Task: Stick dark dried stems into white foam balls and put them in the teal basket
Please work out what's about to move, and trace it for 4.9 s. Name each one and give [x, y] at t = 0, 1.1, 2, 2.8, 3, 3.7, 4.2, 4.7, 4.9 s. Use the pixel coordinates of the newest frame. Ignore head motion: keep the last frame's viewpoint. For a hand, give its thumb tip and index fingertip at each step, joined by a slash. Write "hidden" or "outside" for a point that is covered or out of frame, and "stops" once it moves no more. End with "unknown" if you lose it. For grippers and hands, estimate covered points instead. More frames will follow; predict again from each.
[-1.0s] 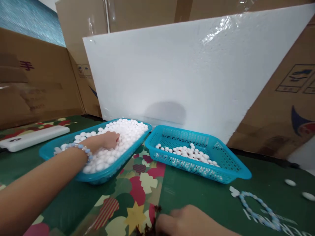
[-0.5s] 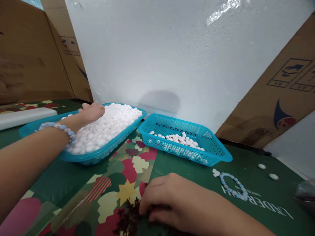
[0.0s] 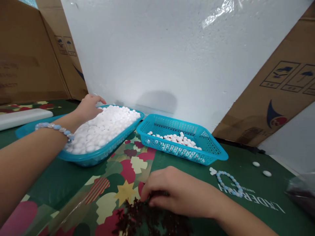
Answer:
white foam ball: hidden hidden [186, 132] [182, 134] [180, 133] [183, 137] [182, 139] [179, 141] [179, 142]
dark dried stem: hidden hidden [196, 133] [198, 136] [195, 136] [196, 138] [196, 138] [191, 137] [191, 138]
left hand: [107, 107]/[106, 104] [112, 106]/[109, 109] [185, 138]/[188, 118] [181, 140]/[184, 128] [179, 139]/[184, 128] [178, 144]/[195, 128] [175, 147]/[195, 135] [174, 143]/[191, 137] [177, 145]/[194, 133]
right hand: [151, 203]/[141, 205] [153, 194]/[144, 200] [198, 140]/[197, 137] [205, 135]/[212, 147] [201, 136]/[206, 144] [197, 140]/[210, 141] [205, 139]/[208, 140] [205, 138]/[205, 143] [206, 140]/[208, 145]

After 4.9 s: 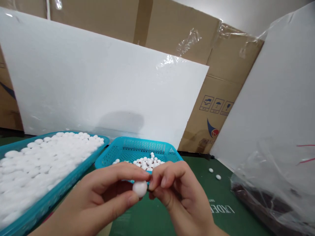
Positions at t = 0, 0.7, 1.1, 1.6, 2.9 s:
white foam ball: [140, 189] [142, 204] [143, 207] [137, 186] [138, 185]
dark dried stem: [148, 187] [151, 207] [148, 208] [143, 182] hidden
left hand: [139, 191]/[152, 177] [139, 212]/[154, 199] [141, 213]/[158, 218] [134, 188]/[139, 193] [140, 188]/[140, 177]
right hand: [161, 186]/[164, 191] [153, 197]/[163, 220] [156, 200]/[140, 210] [142, 176]/[150, 160] [142, 187]/[137, 179]

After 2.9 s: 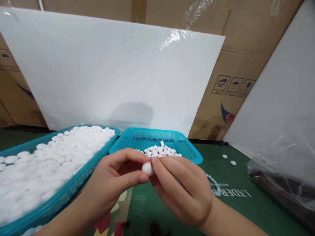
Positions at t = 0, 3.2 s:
left hand: [150, 172]/[149, 162] [66, 151]/[80, 142]
right hand: [152, 171]/[147, 164] [101, 229]/[100, 234]

